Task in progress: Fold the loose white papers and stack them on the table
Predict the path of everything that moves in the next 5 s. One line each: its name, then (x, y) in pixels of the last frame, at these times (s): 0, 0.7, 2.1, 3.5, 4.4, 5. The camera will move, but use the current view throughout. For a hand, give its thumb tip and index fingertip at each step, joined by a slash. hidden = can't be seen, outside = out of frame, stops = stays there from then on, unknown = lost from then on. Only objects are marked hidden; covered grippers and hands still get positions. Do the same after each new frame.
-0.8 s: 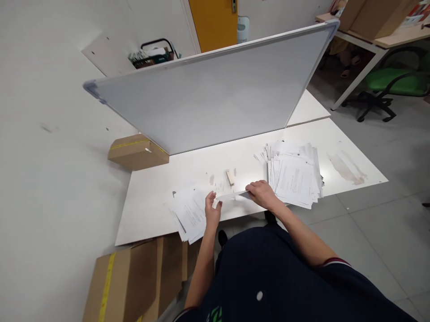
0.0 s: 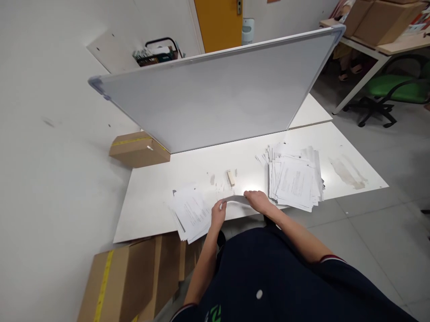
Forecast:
white printed paper sheet: (236, 200) (249, 200) (242, 209) (297, 179) stops
white printed paper sheet: (193, 211) (193, 211) (193, 211) (194, 209) (237, 193) (240, 195)
left hand: (226, 202)/(227, 199) (238, 201)/(240, 203) (234, 206)/(234, 208) (201, 209)/(190, 204) (232, 197)/(230, 190) (230, 193)/(235, 192)
right hand: (249, 197)/(247, 197) (256, 200)/(255, 200) (247, 207)/(247, 207) (282, 193)/(282, 188) (259, 192)/(261, 185) (253, 185)/(249, 189)

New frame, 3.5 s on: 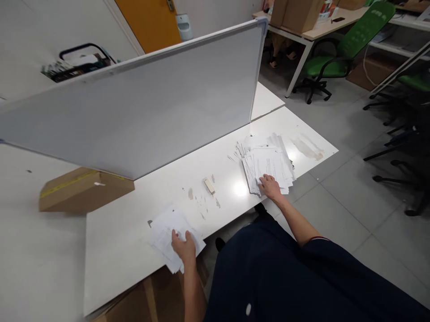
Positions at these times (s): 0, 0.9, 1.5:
white printed paper sheet: (179, 234) (216, 204) (219, 205)
left hand: (187, 231)/(172, 230) (212, 211)/(209, 203) (207, 209)/(213, 204)
right hand: (261, 184)/(260, 180) (238, 195)/(239, 186) (230, 189)/(229, 194)

